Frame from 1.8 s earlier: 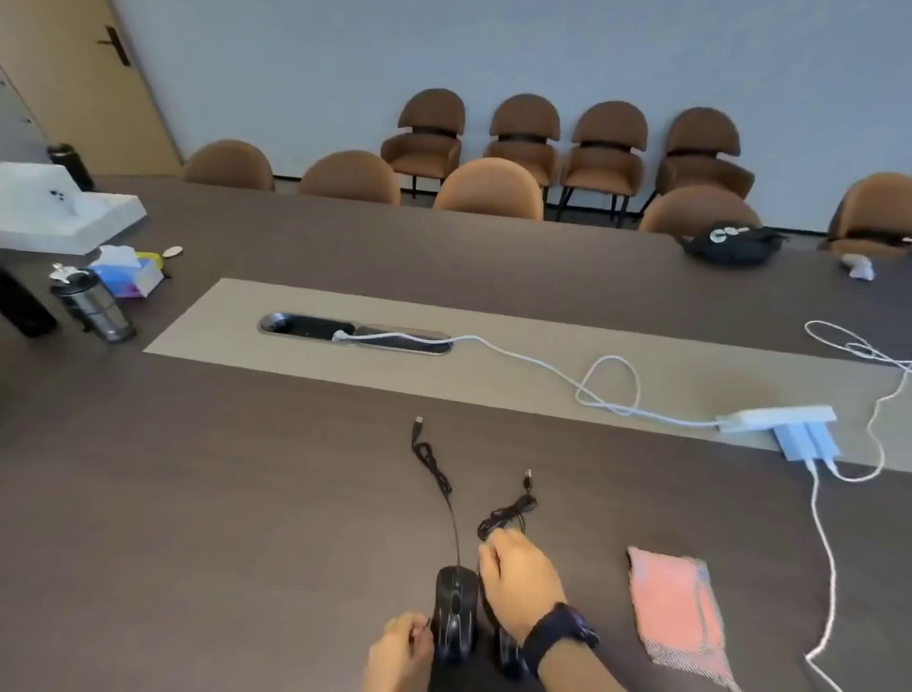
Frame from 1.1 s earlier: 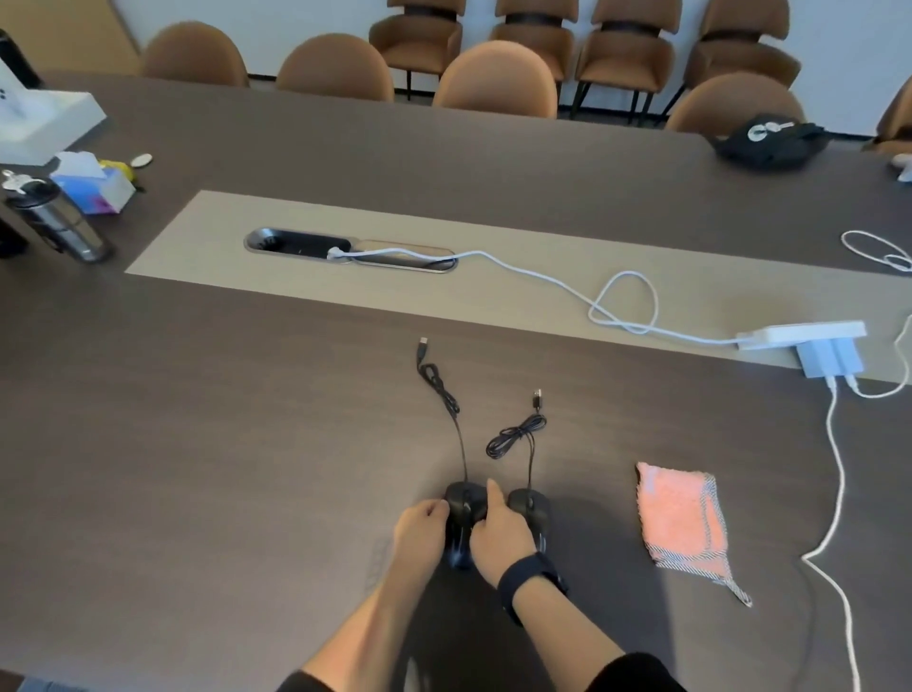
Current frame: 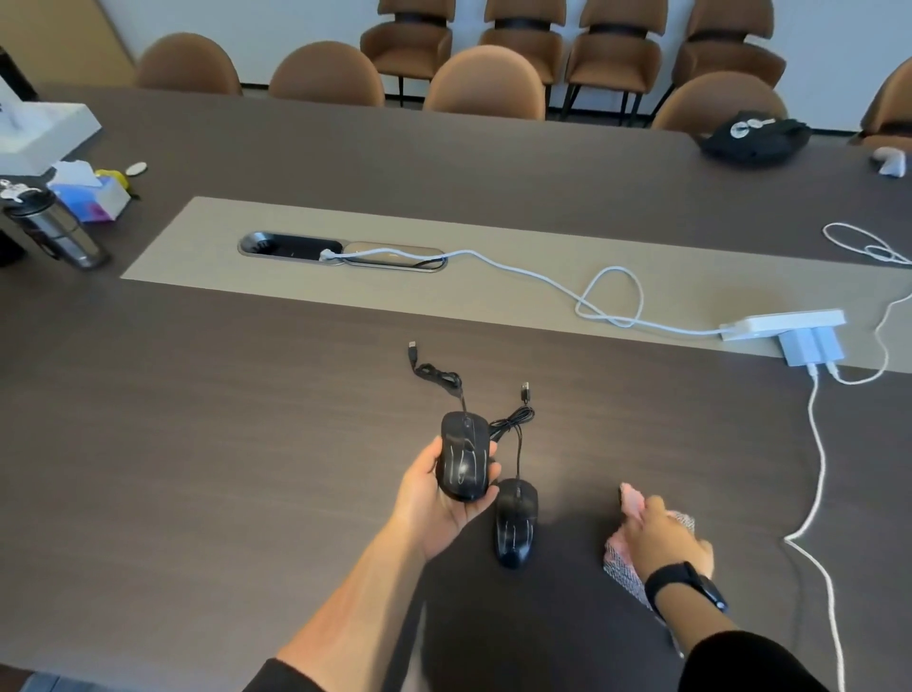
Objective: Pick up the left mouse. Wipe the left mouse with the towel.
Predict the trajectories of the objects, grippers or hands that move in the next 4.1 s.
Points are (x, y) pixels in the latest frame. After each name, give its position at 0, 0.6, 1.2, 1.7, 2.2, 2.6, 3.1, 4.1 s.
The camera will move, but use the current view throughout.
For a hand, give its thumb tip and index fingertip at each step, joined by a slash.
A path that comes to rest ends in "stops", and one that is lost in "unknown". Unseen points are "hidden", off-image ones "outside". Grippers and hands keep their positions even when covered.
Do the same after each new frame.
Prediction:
black wired mouse: (465, 455) (468, 446) (467, 429) (457, 427) (449, 438) (454, 428) (450, 420) (459, 425)
pink towel with checkered edge: (633, 542) (489, 502) (446, 476) (455, 510) (455, 500) (448, 548) (451, 527) (460, 548)
left hand: (446, 440)/(492, 449) (468, 428)/(509, 431) (448, 427)/(490, 432) (442, 424)/(485, 423) (447, 421)/(483, 415) (442, 417)/(483, 411) (438, 406)/(482, 403) (449, 407)/(494, 409)
right hand: (638, 514)/(643, 522) (464, 424)/(470, 424) (447, 458)/(448, 451) (450, 443)/(444, 435) (456, 425)/(452, 397) (450, 481)/(438, 452) (462, 463)/(448, 434) (475, 483)/(468, 456)

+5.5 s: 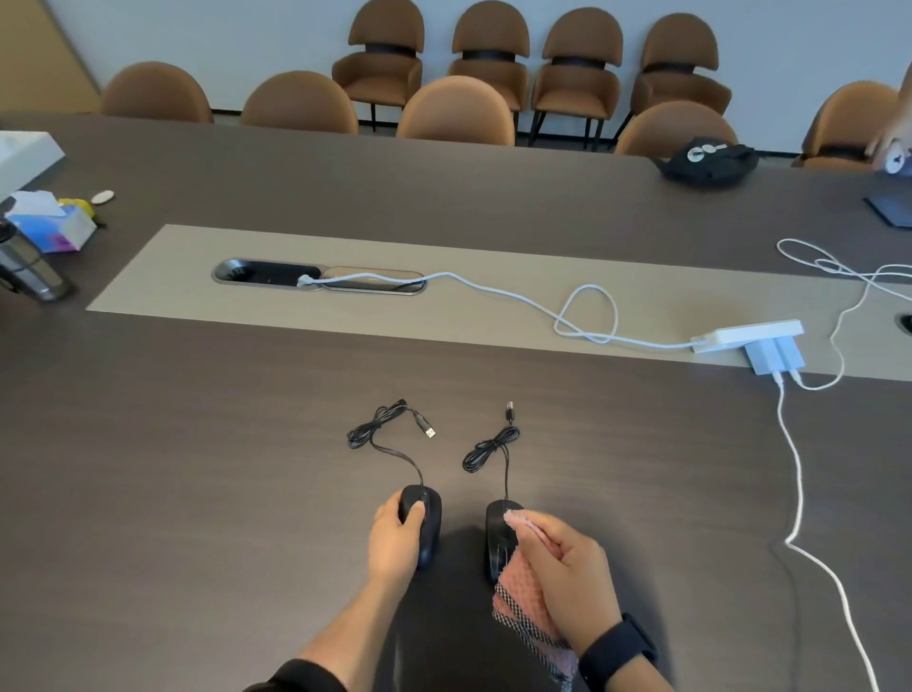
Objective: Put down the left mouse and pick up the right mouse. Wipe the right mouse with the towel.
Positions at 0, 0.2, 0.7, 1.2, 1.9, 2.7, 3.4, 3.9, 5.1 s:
black wired mouse: (499, 539) (499, 539) (506, 542) (513, 533) (526, 443) (530, 447) (531, 442) (534, 441) (517, 499)
pink towel with checkered edge: (526, 598) (541, 592) (551, 597) (547, 593) (544, 546) (557, 526) (570, 513) (581, 501) (629, 620)
left hand: (420, 506)/(410, 493) (411, 505)/(400, 498) (475, 539)/(488, 522) (489, 515)/(514, 525) (504, 430)/(551, 451) (513, 424)/(562, 431) (519, 412)/(563, 415) (524, 412)/(562, 410) (514, 471)/(520, 478)
right hand: (519, 532)/(505, 516) (528, 526)/(519, 518) (542, 536)/(530, 542) (543, 526)/(521, 520) (515, 471)/(509, 474) (542, 457)/(528, 428) (561, 445)/(542, 413) (576, 434)/(566, 396) (622, 546)/(618, 567)

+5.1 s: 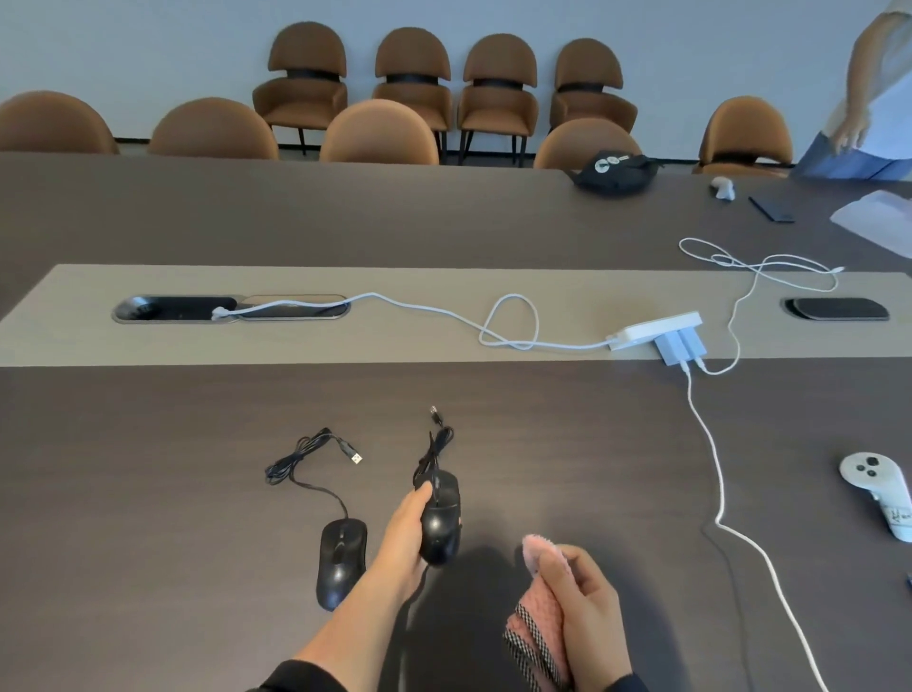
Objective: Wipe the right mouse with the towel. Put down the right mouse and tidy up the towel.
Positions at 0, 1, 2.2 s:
black wired mouse: (440, 517) (439, 540) (448, 549)
pink towel with checkered edge: (539, 625) (543, 611) (576, 532)
left hand: (436, 488)/(445, 494) (422, 529)/(404, 527) (546, 506)/(546, 499)
right hand: (528, 551)/(530, 572) (529, 541)/(522, 540) (605, 511)/(604, 482)

